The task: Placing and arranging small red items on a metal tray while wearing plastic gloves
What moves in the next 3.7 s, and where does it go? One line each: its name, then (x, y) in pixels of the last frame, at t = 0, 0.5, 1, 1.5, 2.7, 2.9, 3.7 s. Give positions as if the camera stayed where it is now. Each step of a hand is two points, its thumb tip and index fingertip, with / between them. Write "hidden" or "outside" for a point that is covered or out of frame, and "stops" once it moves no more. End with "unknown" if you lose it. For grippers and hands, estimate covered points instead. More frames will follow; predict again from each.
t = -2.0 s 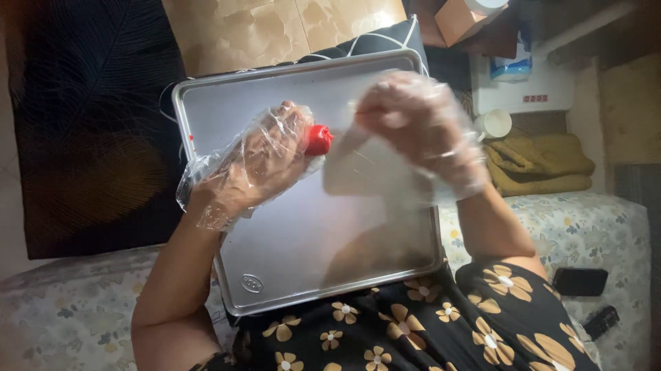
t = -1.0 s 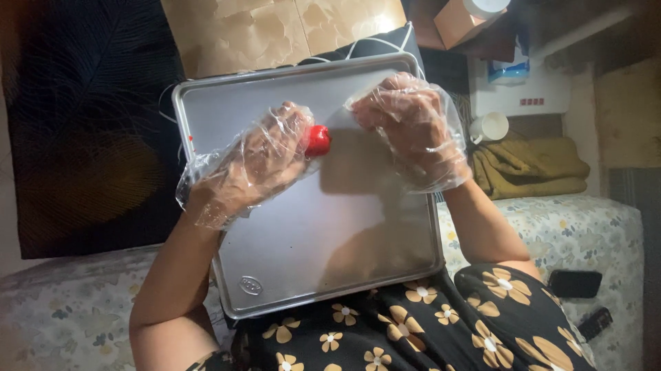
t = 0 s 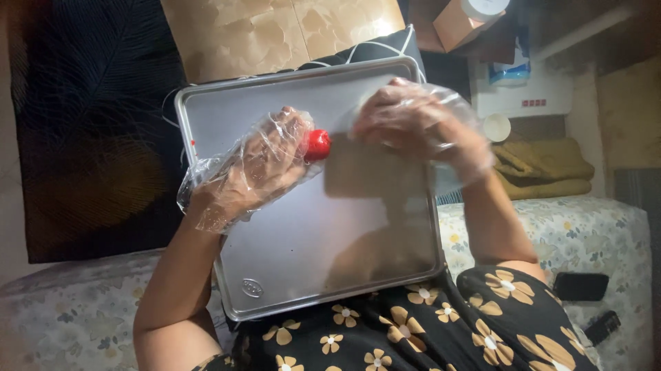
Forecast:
left hand: (319, 172)/(310, 144) (324, 168)/(307, 130) (331, 175)/(319, 143) (333, 157)/(316, 125) (288, 134)/(314, 155) (300, 146)/(310, 152) (323, 168)/(307, 128)
right hand: (374, 139)/(361, 132) (377, 127)/(367, 119) (393, 129)/(382, 118) (357, 137)/(359, 139) (383, 126)/(381, 125) (358, 140)/(356, 127) (367, 136)/(360, 118)

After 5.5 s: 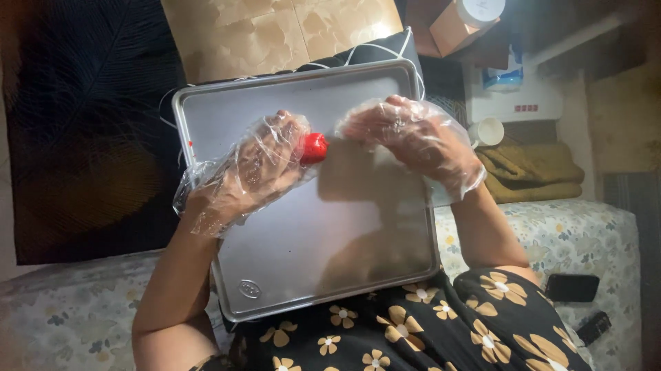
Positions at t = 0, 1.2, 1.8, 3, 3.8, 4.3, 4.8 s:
left hand: (313, 155)/(322, 143) (323, 168)/(309, 134) (294, 155)/(318, 150) (311, 172)/(295, 123) (302, 154)/(319, 146) (298, 151)/(324, 151) (306, 156)/(312, 137)
right hand: (378, 132)/(370, 127) (365, 141)/(355, 133) (359, 121)/(353, 123) (373, 139)/(352, 112) (395, 103)/(373, 89) (381, 120)/(367, 116) (355, 138)/(352, 120)

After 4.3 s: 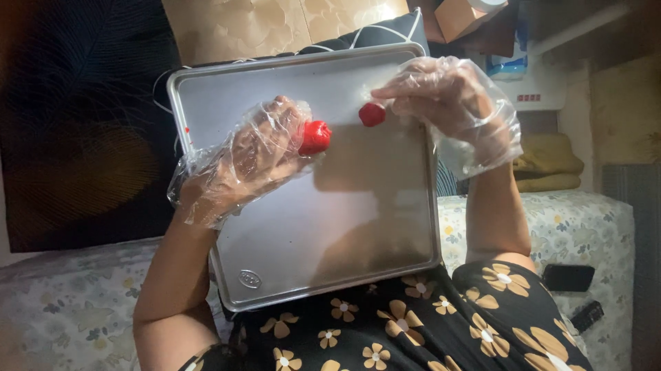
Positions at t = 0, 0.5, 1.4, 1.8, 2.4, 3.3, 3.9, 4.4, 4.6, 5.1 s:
left hand: (297, 142)/(325, 143) (305, 147)/(312, 128) (298, 147)/(324, 152) (321, 171)/(305, 121) (316, 174)/(318, 144) (311, 170)/(310, 129) (311, 141)/(310, 118) (316, 153)/(310, 108) (318, 149)/(312, 110) (310, 156)/(308, 119)
right hand: (386, 111)/(371, 107) (358, 130)/(355, 111) (388, 145)/(366, 106) (384, 130)/(378, 105) (390, 125)/(384, 97) (377, 119)/(379, 113) (366, 123)/(356, 122) (369, 131)/(362, 111) (377, 128)/(354, 117) (367, 125)/(353, 115)

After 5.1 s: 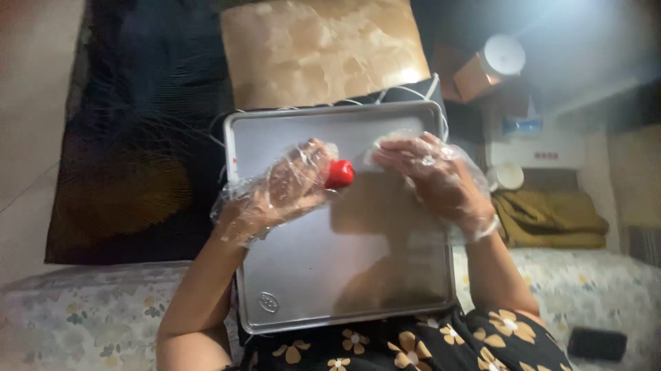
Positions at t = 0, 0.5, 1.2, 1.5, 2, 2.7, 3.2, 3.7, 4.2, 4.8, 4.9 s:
left hand: (335, 193)/(337, 162) (335, 193)/(340, 165) (343, 205)/(332, 165) (337, 197)/(331, 168) (337, 198)/(339, 168) (338, 204)/(328, 168) (338, 194)/(334, 170) (335, 197)/(336, 168) (336, 198)/(335, 177) (330, 202)/(327, 175) (333, 203)/(329, 173)
right hand: (388, 169)/(377, 160) (399, 167)/(388, 146) (394, 162)/(390, 157) (395, 171)/(398, 154) (381, 162)/(386, 157) (390, 163)/(380, 148) (398, 157)/(388, 141) (389, 168)/(384, 143) (388, 171)/(386, 155) (395, 156)/(394, 149) (392, 160)/(390, 151)

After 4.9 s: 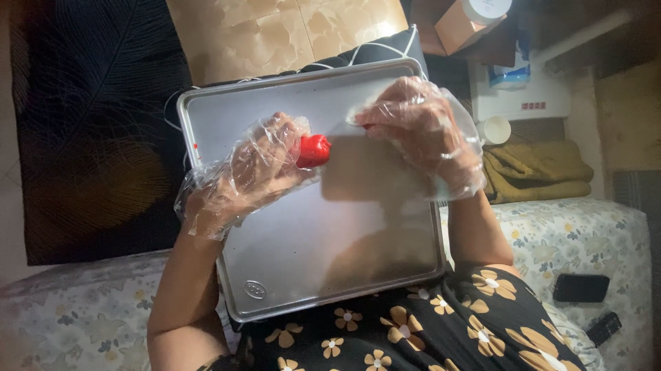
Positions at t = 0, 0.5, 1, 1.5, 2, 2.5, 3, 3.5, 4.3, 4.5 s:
left hand: (311, 180)/(303, 148) (308, 183)/(296, 141) (313, 168)/(315, 146) (314, 178)/(299, 140) (311, 172)/(309, 152) (310, 188)/(317, 165) (313, 182)/(296, 141) (314, 170)/(298, 143) (305, 167)/(297, 147) (305, 168)/(294, 141)
right hand: (368, 128)/(364, 119) (367, 123)/(362, 113) (383, 127)/(386, 116) (375, 129)/(373, 109) (366, 130)/(363, 121) (365, 139)/(354, 122) (364, 134)/(361, 127) (338, 157)/(327, 124) (310, 155)/(310, 148) (334, 161)/(311, 149)

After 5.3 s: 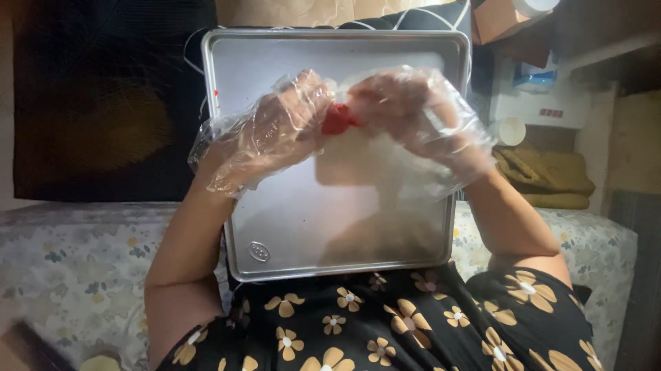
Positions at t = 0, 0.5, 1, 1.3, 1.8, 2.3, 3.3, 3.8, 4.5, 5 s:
large red dough lump: (336, 120) (333, 123) (322, 127) (316, 127) (314, 126) (315, 127) (313, 125) (299, 129) stops
left hand: (333, 116)/(328, 111) (322, 107)/(327, 109) (323, 152)/(311, 123) (326, 153)/(309, 118) (315, 139)/(312, 121) (316, 138)/(306, 131) (313, 135)/(303, 129) (300, 159)/(293, 124) (300, 134)/(286, 126) (308, 143)/(293, 122)
right hand: (444, 139)/(406, 103) (345, 120)/(345, 113) (343, 128)/(338, 116) (332, 133)/(327, 120) (329, 128)/(326, 122) (335, 122)/(345, 118) (334, 136)/(338, 125) (366, 114)/(367, 120) (344, 126)/(332, 117) (379, 118)/(347, 112)

